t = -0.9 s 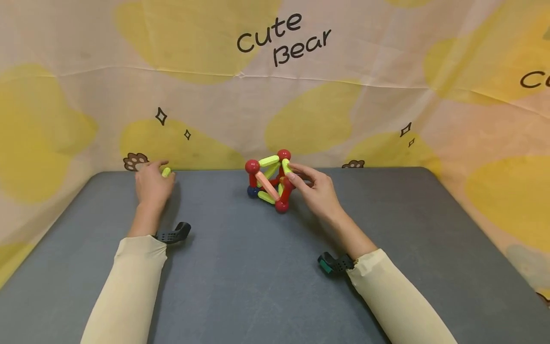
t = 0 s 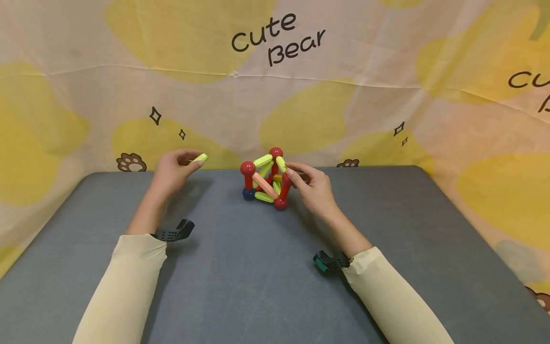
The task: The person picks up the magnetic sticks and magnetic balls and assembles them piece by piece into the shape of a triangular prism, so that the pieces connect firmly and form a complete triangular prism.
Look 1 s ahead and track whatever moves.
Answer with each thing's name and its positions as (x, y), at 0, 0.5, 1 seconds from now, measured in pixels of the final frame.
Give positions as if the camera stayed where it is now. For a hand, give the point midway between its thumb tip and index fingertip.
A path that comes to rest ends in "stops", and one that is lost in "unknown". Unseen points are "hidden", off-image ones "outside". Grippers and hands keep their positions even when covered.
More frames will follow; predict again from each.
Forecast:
lime green magnetic stick: (198, 160) (259, 168) (263, 175)
left hand: (199, 158) (260, 169) (265, 179)

